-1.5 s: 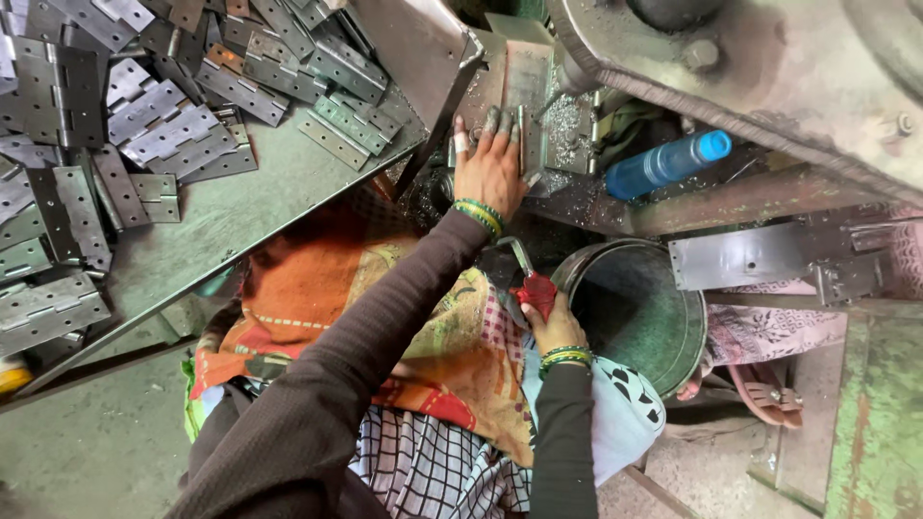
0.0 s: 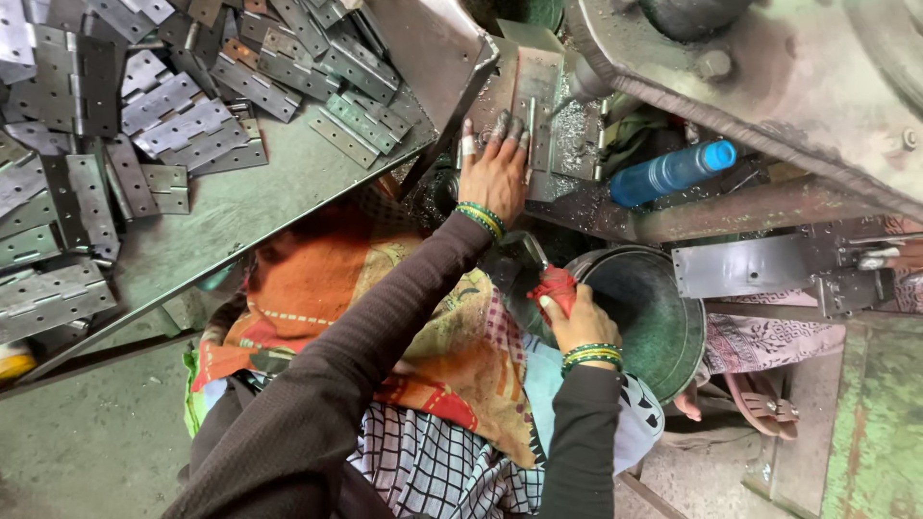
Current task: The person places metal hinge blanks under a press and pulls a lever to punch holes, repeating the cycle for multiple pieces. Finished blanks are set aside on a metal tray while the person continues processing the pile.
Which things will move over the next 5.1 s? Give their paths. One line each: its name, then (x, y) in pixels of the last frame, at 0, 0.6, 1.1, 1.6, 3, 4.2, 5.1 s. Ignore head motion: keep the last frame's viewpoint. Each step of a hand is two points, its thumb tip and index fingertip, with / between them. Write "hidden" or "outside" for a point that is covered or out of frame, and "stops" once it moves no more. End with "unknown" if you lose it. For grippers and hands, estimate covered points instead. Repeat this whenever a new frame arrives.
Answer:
metal lever with red-wrapped handle: (552, 283) (552, 284) (544, 287) (536, 290) (540, 290) (532, 290) (545, 289)
steel hinge with holes: (531, 133) (536, 117) stops
left hand: (519, 176)/(522, 139) (522, 154)/(529, 117) (516, 146)/(519, 124) (522, 148)/(525, 115) (525, 159)/(521, 129) (520, 159)/(521, 132) (519, 154)/(521, 125)
right hand: (547, 303)/(578, 299) (543, 306)/(576, 295) (533, 305)/(562, 300) (526, 307)/(557, 299) (530, 308)/(560, 302) (521, 307)/(552, 302) (535, 312)/(566, 308)

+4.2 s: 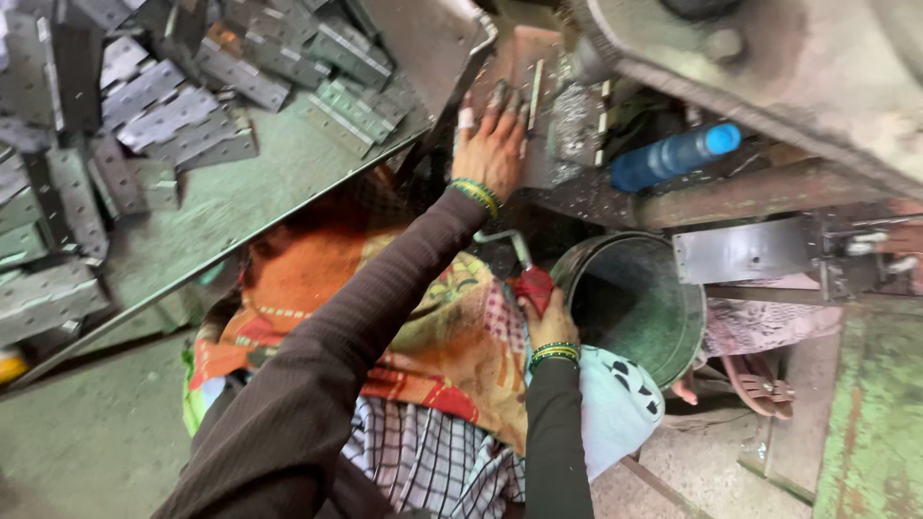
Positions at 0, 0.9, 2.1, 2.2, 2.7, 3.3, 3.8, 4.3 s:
steel hinge with holes: (535, 95) (533, 96) (534, 92) (531, 93) (533, 80) (534, 76) (538, 20) hidden
left hand: (517, 147)/(518, 118) (516, 142)/(517, 112) (511, 141)/(517, 106) (516, 139)/(514, 108) (514, 125)/(519, 95) (516, 136)/(517, 103) (525, 138)/(527, 94) (368, 148)/(350, 125)

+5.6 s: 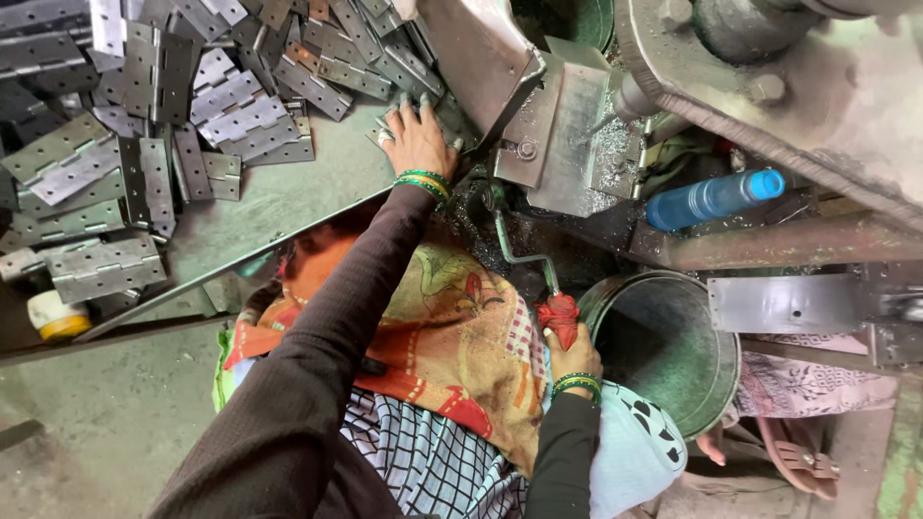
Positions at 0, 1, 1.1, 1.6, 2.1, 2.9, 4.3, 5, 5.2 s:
steel hinge with holes: hidden (411, 135) (414, 130) (408, 133) (557, 181) (574, 150) (573, 160) (577, 156) (581, 157)
left hand: (452, 149)/(423, 95) (417, 116)/(397, 97) (411, 126)/(395, 110) (421, 141)/(416, 119) (532, 219)/(569, 188) (570, 191)/(572, 149) (558, 201)/(559, 169) (563, 204)/(565, 166) (563, 202)/(568, 164)
right hand: (548, 332)/(576, 327) (547, 332)/(573, 330) (547, 331)/(573, 330) (547, 331)/(574, 327) (545, 331)/(575, 325) (564, 328)/(595, 320) (549, 323)/(579, 316) (545, 322)/(576, 319) (542, 322)/(565, 315)

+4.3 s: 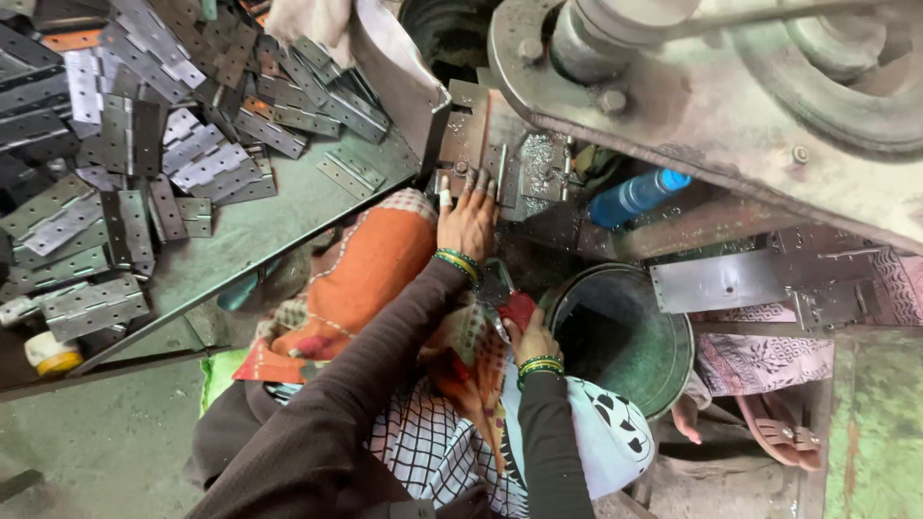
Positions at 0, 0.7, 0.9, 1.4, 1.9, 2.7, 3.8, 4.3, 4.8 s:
steel hinge with holes: (500, 173) (501, 169) (504, 169) (500, 169) (499, 169) (497, 169) (498, 145) stops
left hand: (492, 210)/(489, 182) (494, 212)/(492, 179) (493, 210)/(493, 177) (493, 208)/(491, 178) (491, 206)/(491, 177) (488, 224)/(488, 183) (491, 209)/(488, 177) (493, 189)/(494, 157) (502, 178)/(497, 145)
right hand: (506, 321)/(535, 312) (503, 321)/(532, 316) (499, 320)/(521, 312) (498, 323)/(507, 326) (516, 318)/(547, 307) (503, 323)/(533, 308) (506, 329)/(538, 306) (520, 324)/(551, 307) (521, 325)/(548, 309)

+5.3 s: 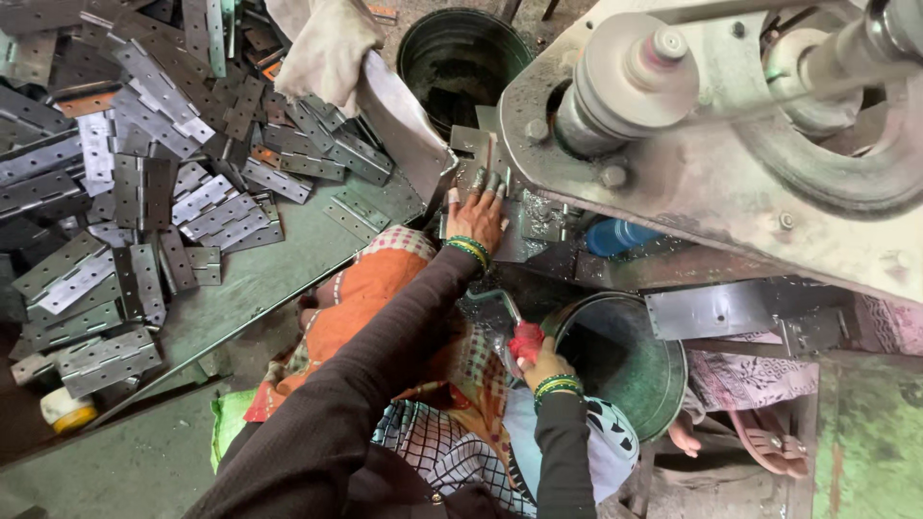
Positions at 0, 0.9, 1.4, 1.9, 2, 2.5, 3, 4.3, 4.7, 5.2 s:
steel hinge with holes: (505, 192) (504, 229) (515, 228) (501, 219) (497, 225) (501, 213) (501, 213) (502, 198) (504, 187) (505, 189)
left hand: (503, 218)/(502, 182) (496, 291)/(494, 237) (518, 246)/(506, 227) (514, 259)/(516, 228) (499, 256)/(489, 215) (509, 241)/(494, 205) (494, 250)/(493, 210) (503, 226)/(499, 198) (494, 213)/(499, 190) (502, 205)/(506, 168)
right hand: (519, 359)/(548, 337) (513, 361)/(543, 347) (503, 355)/(532, 339) (501, 354)/(531, 338) (502, 352)/(532, 335) (507, 361)/(538, 342) (507, 356)/(536, 345) (509, 361)/(532, 344) (517, 358)/(542, 340) (524, 358)/(550, 343)

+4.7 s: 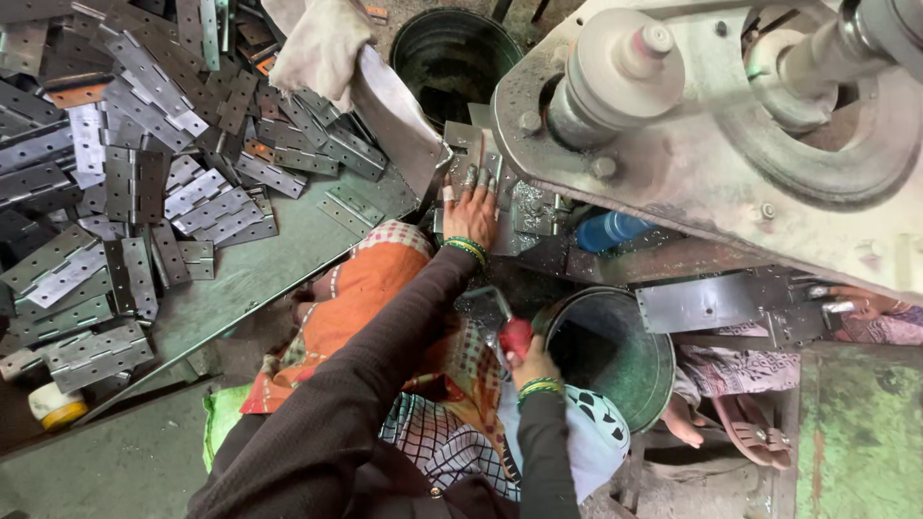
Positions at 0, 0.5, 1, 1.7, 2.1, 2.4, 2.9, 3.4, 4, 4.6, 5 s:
steel hinge with holes: (350, 209) (350, 209) (350, 209) (350, 209) (340, 218) (331, 227) (322, 226) (325, 234) (327, 239) (497, 259) (481, 247)
left hand: (488, 206)/(492, 184) (496, 199)/(499, 163) (493, 215)/(494, 194) (436, 225)/(442, 209) (369, 217)/(353, 176) (342, 231)/(324, 205) (323, 211)/(293, 200) (331, 217)/(310, 199) (330, 223)/(305, 216) (472, 257)/(470, 256) (464, 258)/(462, 252)

